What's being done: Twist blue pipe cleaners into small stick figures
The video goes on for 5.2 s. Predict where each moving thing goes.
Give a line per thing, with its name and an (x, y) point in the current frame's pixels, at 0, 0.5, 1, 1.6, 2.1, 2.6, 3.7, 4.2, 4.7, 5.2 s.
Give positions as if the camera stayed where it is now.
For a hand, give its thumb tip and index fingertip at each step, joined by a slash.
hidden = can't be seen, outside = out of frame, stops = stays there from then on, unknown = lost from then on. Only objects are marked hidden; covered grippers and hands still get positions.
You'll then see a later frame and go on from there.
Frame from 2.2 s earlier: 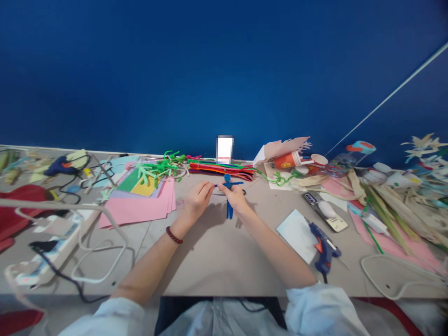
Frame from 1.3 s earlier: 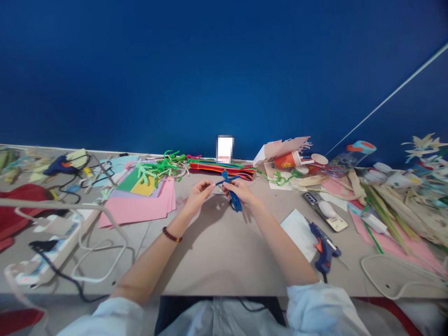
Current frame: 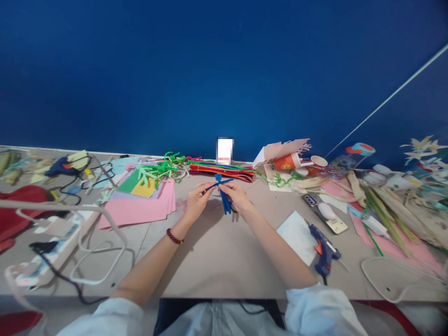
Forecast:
blue pipe cleaner stick figure: (223, 191) (225, 192) (215, 191) (214, 197) (214, 198) (213, 195) (213, 188) (210, 187) (214, 188) (214, 189)
left hand: (214, 188)/(217, 184) (217, 190)/(218, 188) (211, 184)/(211, 180) (219, 190)/(216, 194) (219, 190)/(215, 196) (217, 188)/(215, 189) (216, 187)/(213, 185) (215, 188)/(213, 185) (216, 190)/(215, 188) (217, 189)/(216, 188)
right hand: (220, 186)/(218, 188) (220, 186)/(220, 189) (223, 183)/(222, 181) (223, 185)/(221, 180) (223, 186)/(221, 183) (231, 177)/(223, 175) (222, 185)/(220, 180) (220, 187)/(219, 184) (223, 186)/(221, 186) (224, 187)/(222, 185)

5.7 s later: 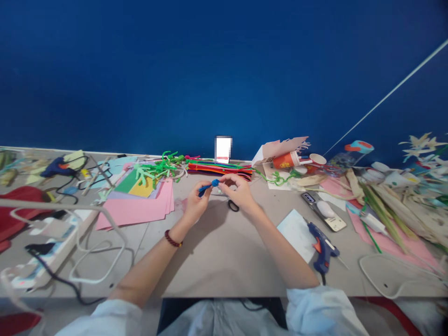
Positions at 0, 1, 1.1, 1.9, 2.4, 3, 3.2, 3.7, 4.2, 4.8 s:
blue pipe cleaner stick figure: (209, 187) (213, 188) (213, 188) (210, 195) (214, 198) (212, 194) (215, 194) (213, 198) (214, 201) (216, 191)
left hand: (212, 188)/(211, 186) (215, 189)/(214, 188) (216, 190)/(215, 189) (214, 186)/(212, 188) (218, 189)/(215, 192) (212, 185)/(213, 187) (214, 186)/(213, 185) (216, 189)/(215, 189) (218, 191)/(217, 194) (213, 186)/(213, 183)

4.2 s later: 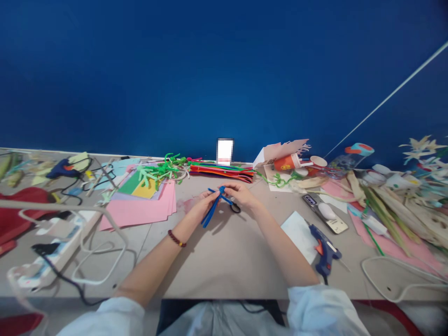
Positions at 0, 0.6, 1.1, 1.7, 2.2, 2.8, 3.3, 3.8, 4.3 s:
blue pipe cleaner stick figure: (216, 203) (218, 192) (217, 195) (215, 193) (217, 197) (213, 191) (222, 181) stops
left hand: (220, 192)/(219, 195) (215, 187)/(215, 184) (217, 189)/(216, 187) (214, 188)/(214, 189) (218, 191)/(219, 192) (215, 188)/(210, 189) (218, 181)/(220, 181) (218, 182)/(221, 176) (218, 182)/(220, 177)
right hand: (223, 190)/(219, 189) (222, 186)/(221, 189) (217, 194)/(217, 193) (222, 190)/(221, 182) (224, 188)/(220, 188) (236, 172)/(232, 171) (232, 168)/(229, 170) (231, 170)/(229, 171) (234, 166)/(232, 166)

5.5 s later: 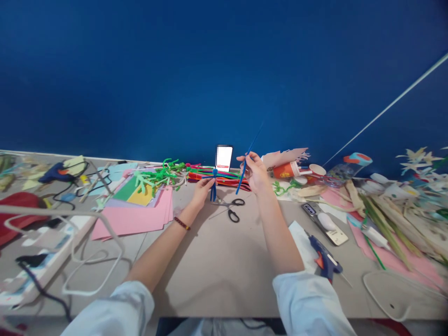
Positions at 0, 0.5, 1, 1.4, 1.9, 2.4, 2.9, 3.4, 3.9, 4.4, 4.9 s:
blue pipe cleaner stick figure: (214, 184) (214, 182) (213, 182) (207, 180) (207, 179) (210, 180) (210, 181) (209, 182) (212, 184) (219, 191) (219, 185)
long blue pipe cleaner: (255, 140) (253, 157) (250, 160) (246, 168) (242, 170) (235, 184) (236, 184) (240, 186) (237, 184) (242, 177) (246, 173)
left hand: (214, 179)/(214, 181) (213, 178)/(213, 177) (212, 177)/(210, 177) (206, 174)/(206, 177) (206, 173)/(204, 175) (210, 174)/(207, 175) (211, 174)/(208, 173) (209, 173)/(208, 176) (213, 177)/(211, 180) (223, 189)/(220, 188) (222, 188)/(221, 185)
right hand: (246, 155)/(248, 156) (236, 163)/(243, 163) (236, 166)/(242, 165) (240, 166)/(258, 158) (216, 176)/(212, 173) (216, 174)/(215, 177) (217, 175)/(215, 176) (215, 175)/(216, 179) (221, 174)/(219, 176) (225, 173)/(224, 176) (225, 173)/(223, 176)

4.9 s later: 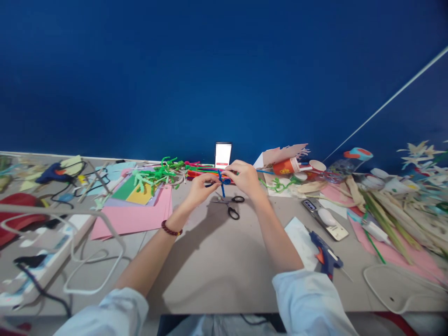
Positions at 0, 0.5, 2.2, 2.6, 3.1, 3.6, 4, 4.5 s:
blue pipe cleaner stick figure: (218, 183) (216, 178) (207, 172) (211, 172) (212, 174) (214, 173) (213, 172) (211, 177)
long blue pipe cleaner: (245, 170) (242, 172) (216, 173) (221, 201) (222, 203) (223, 204) stops
left hand: (221, 185)/(220, 183) (220, 180)/(215, 178) (204, 172)/(204, 169) (209, 172)/(206, 170) (210, 173)/(209, 171) (212, 172)/(211, 170) (213, 174)/(207, 168) (213, 175)/(207, 171)

